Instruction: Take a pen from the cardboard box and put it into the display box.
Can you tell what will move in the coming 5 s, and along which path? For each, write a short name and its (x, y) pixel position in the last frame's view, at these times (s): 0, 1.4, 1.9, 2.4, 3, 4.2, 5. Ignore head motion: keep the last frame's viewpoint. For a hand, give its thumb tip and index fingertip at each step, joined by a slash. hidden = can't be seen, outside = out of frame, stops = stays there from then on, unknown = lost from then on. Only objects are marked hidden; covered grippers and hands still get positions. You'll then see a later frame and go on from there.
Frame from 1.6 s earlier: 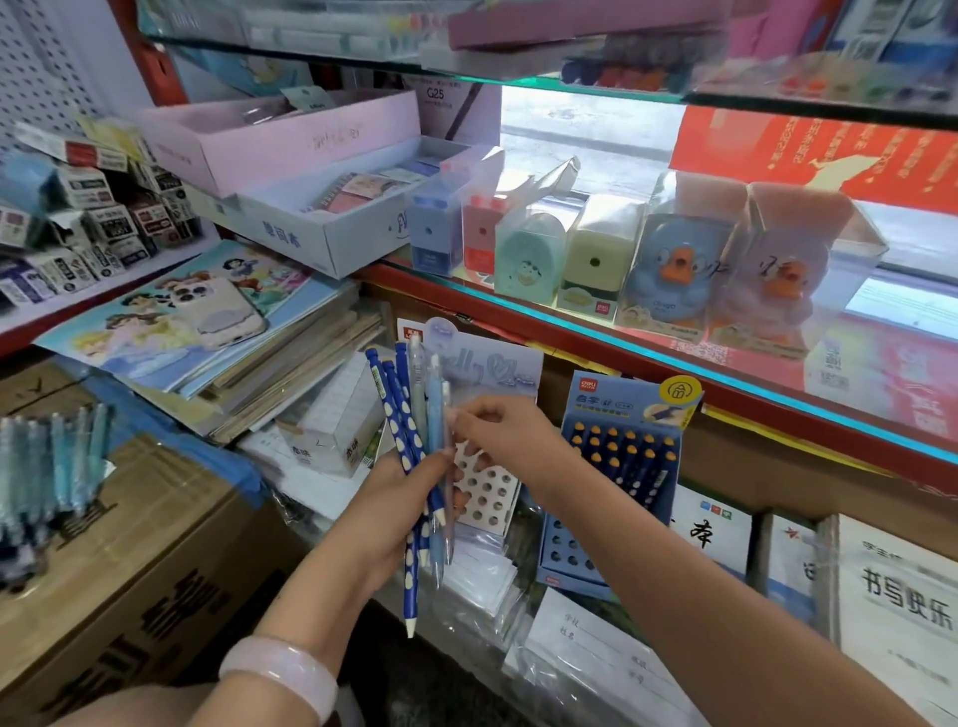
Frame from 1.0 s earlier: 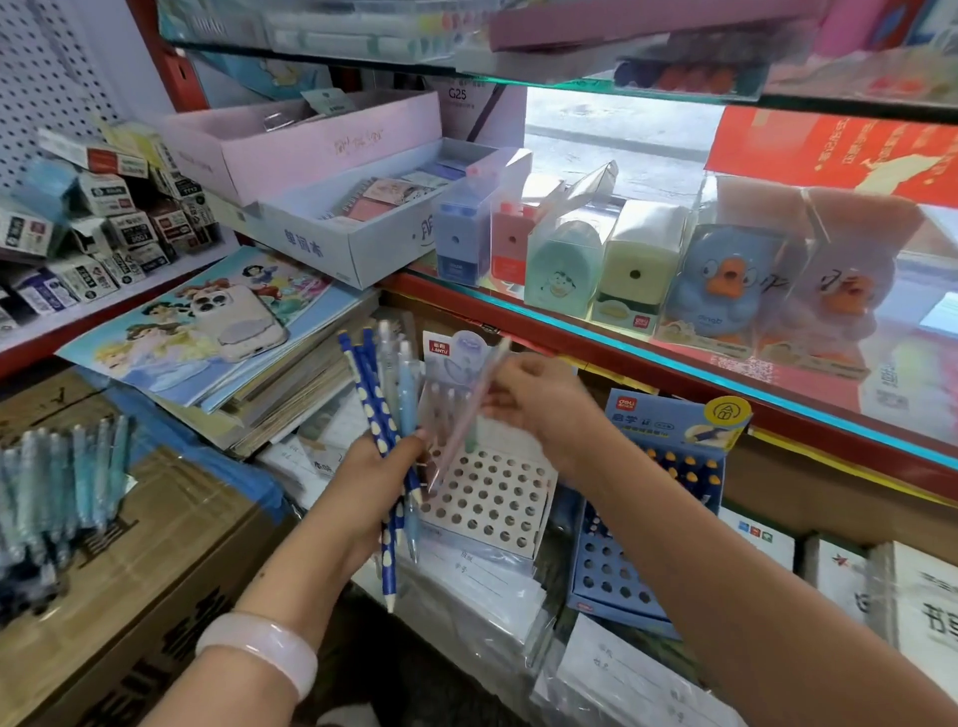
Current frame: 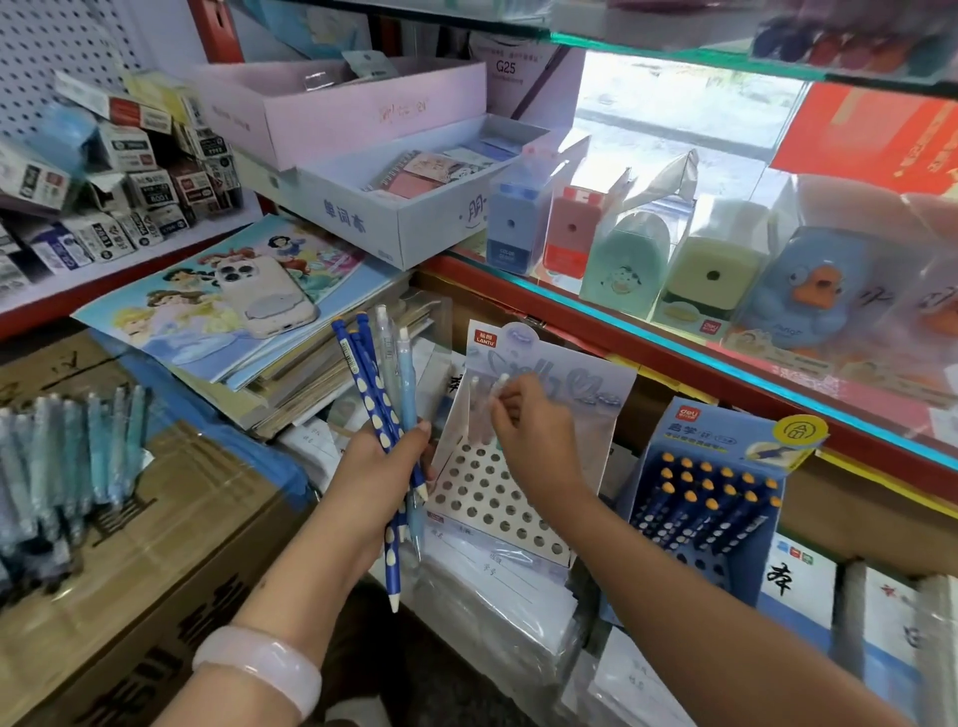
bunch of blue spotted and pastel pens: (389, 432) (394, 456) (385, 437) (394, 438) (397, 447) (417, 451) (431, 453)
translucent grey pen: (389, 367) (434, 416) (558, 393) (547, 416) (538, 428) stops
light blue pen: (410, 427) (415, 448) (408, 438) (418, 442) (431, 468) (577, 431) hidden
light blue pen: hidden hidden hidden hidden (412, 396) (440, 409) (476, 414)
translucent grey pen: hidden hidden hidden hidden hidden (426, 392) (457, 397)
left hand: (425, 418)/(431, 429) (430, 434)/(451, 437) (418, 425)/(425, 429) (426, 430)/(431, 433) (434, 435)/(439, 436) (447, 453)/(453, 461) (470, 455)/(480, 461)
right hand: (492, 396)/(493, 396) (438, 398)/(436, 409) (577, 364)/(579, 367) (558, 397)/(563, 399) (527, 416)/(532, 448) (588, 407)/(592, 411) (522, 401)/(512, 410)

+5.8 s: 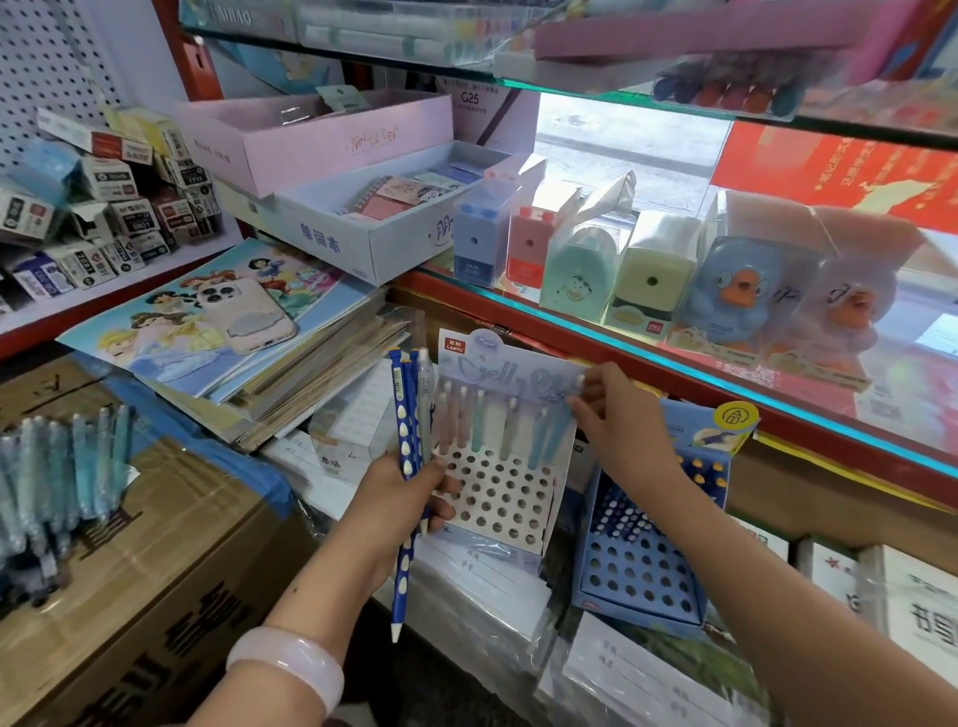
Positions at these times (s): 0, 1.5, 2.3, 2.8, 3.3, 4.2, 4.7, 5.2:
bunch of blue spotted and pastel pens: (409, 465) (414, 469) (398, 470) (397, 468) (397, 468) (403, 470) (424, 473) (494, 481)
light blue pen: (563, 421) hidden (553, 443) stops
translucent grey pen: (424, 408) (465, 396) (531, 417) (528, 425) (523, 432) stops
blue spotted pencil: hidden hidden hidden hidden hidden (447, 455) (618, 437) (686, 497)
left hand: (442, 458)/(448, 459) (451, 449)/(453, 464) (424, 456)/(435, 457) (425, 454)/(434, 456) (423, 457)/(434, 460) (434, 449)/(452, 456) (447, 465)/(464, 478) (510, 481)/(533, 485)
right hand: (568, 393)/(576, 384) (473, 371)/(467, 388) (541, 394)/(545, 391) (541, 402)/(543, 405) (537, 399)/(534, 395) (465, 398)/(459, 415) (645, 387)/(641, 392) (699, 474)/(702, 461)

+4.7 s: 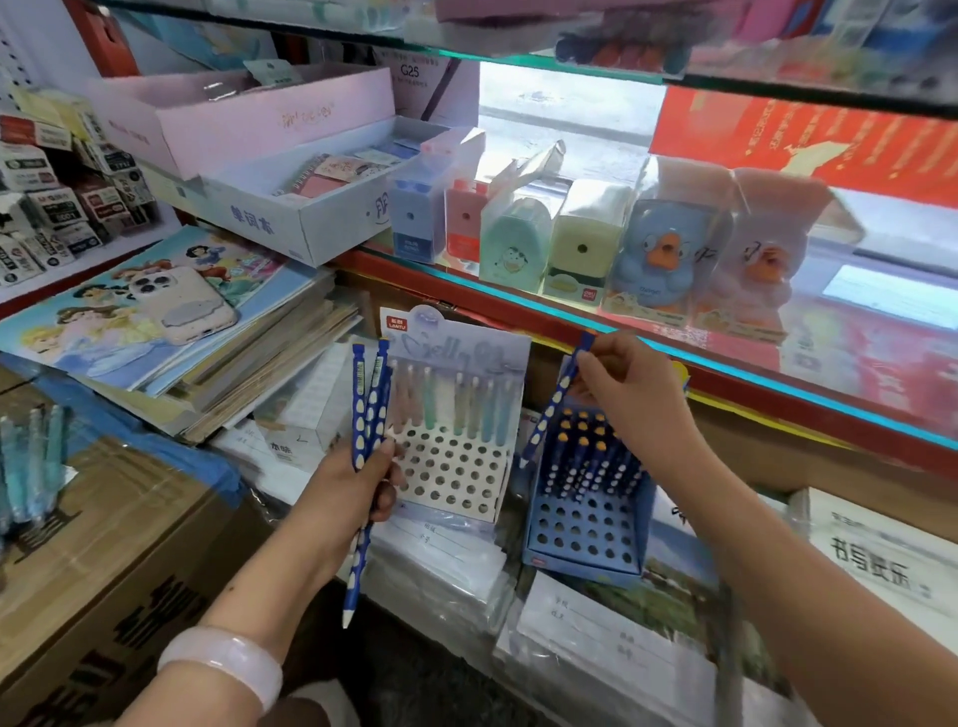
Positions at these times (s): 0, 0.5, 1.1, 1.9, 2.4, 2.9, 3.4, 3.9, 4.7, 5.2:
bunch of blue spotted and pastel pens: (367, 450) (436, 452) (422, 446) (428, 450) (414, 433) (468, 412) (492, 422) (505, 440) (497, 427) (499, 427)
blue spotted pencil: (554, 402) (624, 455) (619, 459) hidden hidden hidden hidden hidden hidden hidden
blue spotted pencil: hidden hidden hidden (435, 529) (500, 467) (672, 444) (640, 470) hidden hidden hidden
blue spotted pencil: hidden hidden hidden hidden hidden hidden hidden (523, 454) (688, 442) (661, 468)
left hand: (390, 440)/(408, 451) (453, 451)/(475, 454) (444, 444)/(465, 444) (453, 447)/(468, 447) (436, 450)/(453, 438) (478, 436)/(494, 447) (494, 454)/(517, 453) (512, 472)/(535, 470) (507, 463)/(527, 468) (505, 453)/(526, 472)
right hand: (577, 351)/(573, 356) (634, 432)/(639, 420) (626, 444)/(628, 437) (538, 430)/(531, 435) (530, 392)/(517, 405) (686, 413)/(686, 412) (643, 447)/(640, 439) (579, 416)/(571, 427) (704, 414)/(705, 424) (668, 451)/(668, 445)

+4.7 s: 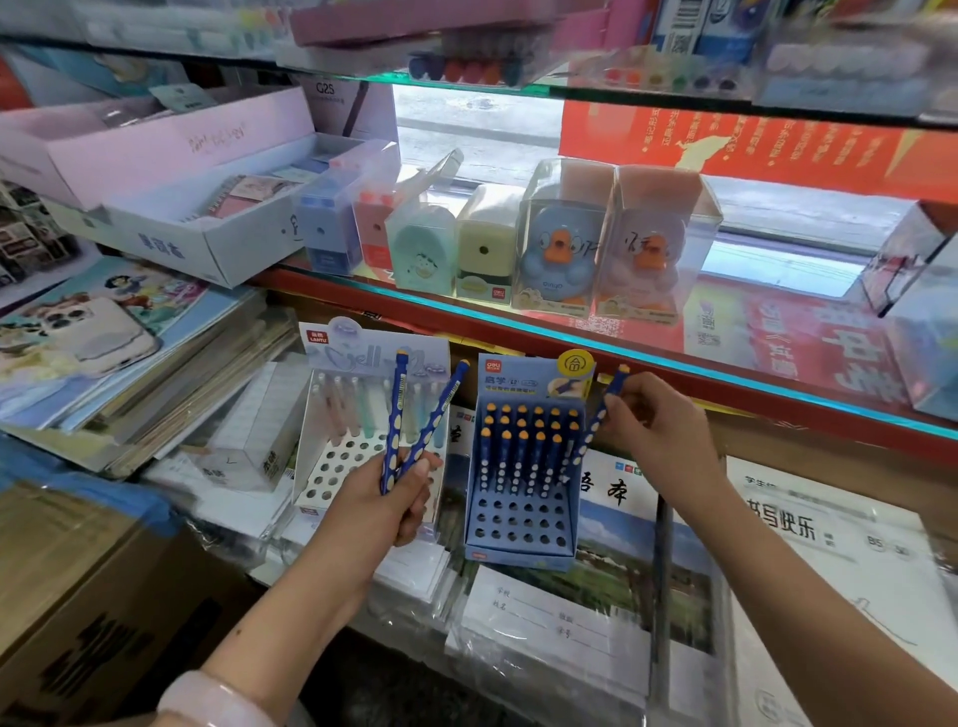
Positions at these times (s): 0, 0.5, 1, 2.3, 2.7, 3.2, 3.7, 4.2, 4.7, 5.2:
bunch of blue spotted and pastel pens: (409, 427) (410, 426) (414, 428) (377, 423) (394, 427) (434, 429) (504, 439) (505, 475) hidden hidden
blue spotted pencil: (594, 423) (578, 450) (570, 465) hidden hidden hidden hidden hidden hidden hidden
blue spotted pencil: (431, 421) (434, 419) (441, 417) (494, 466) (485, 463) (485, 467) (484, 471) (484, 476) hidden hidden
left hand: (421, 460)/(440, 463) (418, 451)/(439, 466) (419, 456)/(442, 469) (368, 458)/(395, 472) (388, 472)/(407, 473) (417, 477)/(436, 479) (419, 501)/(414, 446) (377, 482)/(375, 422) (322, 463)/(318, 394) outside
right hand: (606, 395)/(608, 404) (581, 433)/(584, 428) (570, 455)/(576, 454) (491, 445)/(507, 453) (478, 448)/(497, 460) (457, 421)/(453, 433) (524, 408)/(519, 422) (501, 465)/(513, 473) (461, 410)/(457, 405) outside

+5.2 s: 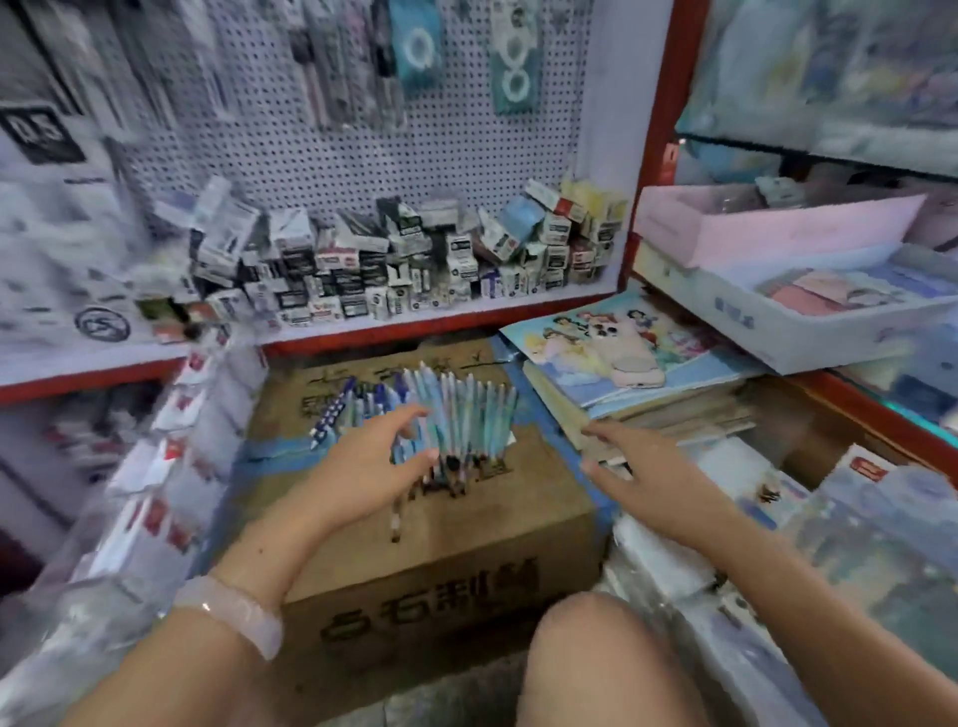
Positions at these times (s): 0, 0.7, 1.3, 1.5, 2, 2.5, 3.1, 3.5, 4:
bunch of teal pens and blue spotted pencils: (332, 415) (326, 393) (298, 431) (323, 439) (348, 440) (334, 433) (302, 444) (358, 424) (360, 439)
left hand: (442, 446)/(437, 404) (321, 414)/(318, 420) (306, 443)/(292, 451) (335, 451)/(319, 467) (370, 434)/(346, 439) (346, 437)/(331, 439) (319, 457)/(318, 464) (384, 431)/(384, 445) (379, 444)/(383, 452)
right hand: (573, 455)/(571, 417) (401, 388)/(399, 361) (418, 381)/(417, 361) (418, 383)/(419, 358) (467, 376)/(465, 355) (473, 373)/(471, 352) (451, 396)/(448, 379) (405, 384)/(399, 391) (415, 401)/(407, 409)

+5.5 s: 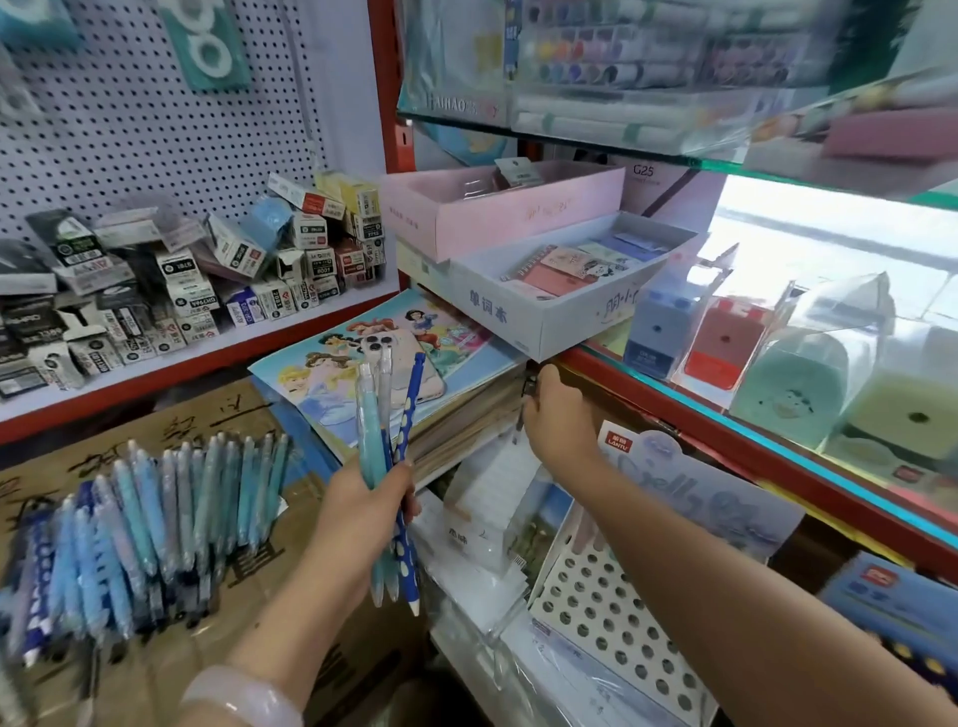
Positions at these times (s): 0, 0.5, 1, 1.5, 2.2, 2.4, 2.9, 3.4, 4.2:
bunch of teal pens and blue spotted pencils: (385, 472) (368, 482) (368, 492) (391, 503) (611, 625) (655, 665) (699, 682) (689, 691) (677, 710)
black gel pen: (524, 405) (507, 403) (462, 432) (467, 437) (474, 444) stops
blue spotted pencil: (407, 408) (393, 410) (399, 423) (426, 425) (795, 537) (938, 687) outside outside hidden
blue spotted pencil: hidden hidden hidden hidden hidden hidden hidden (713, 665) (885, 716)
white pen display box with clear sleeve: (494, 495) (494, 495) (492, 526) (490, 538) stops
left hand: (401, 456)/(411, 483) (385, 464)/(392, 489) (389, 475)/(395, 497) (424, 485)/(429, 504) (656, 568)/(650, 614) (707, 620)/(690, 640) (750, 658)/(733, 665) (730, 645)/(737, 668) (724, 680)/(730, 677)
right hand: (530, 391)/(537, 383) (511, 391)/(514, 384) (463, 418)/(472, 409) (429, 403)/(425, 415) (802, 493)/(838, 526) (939, 648)/outside outside outside (926, 653)/(915, 669)

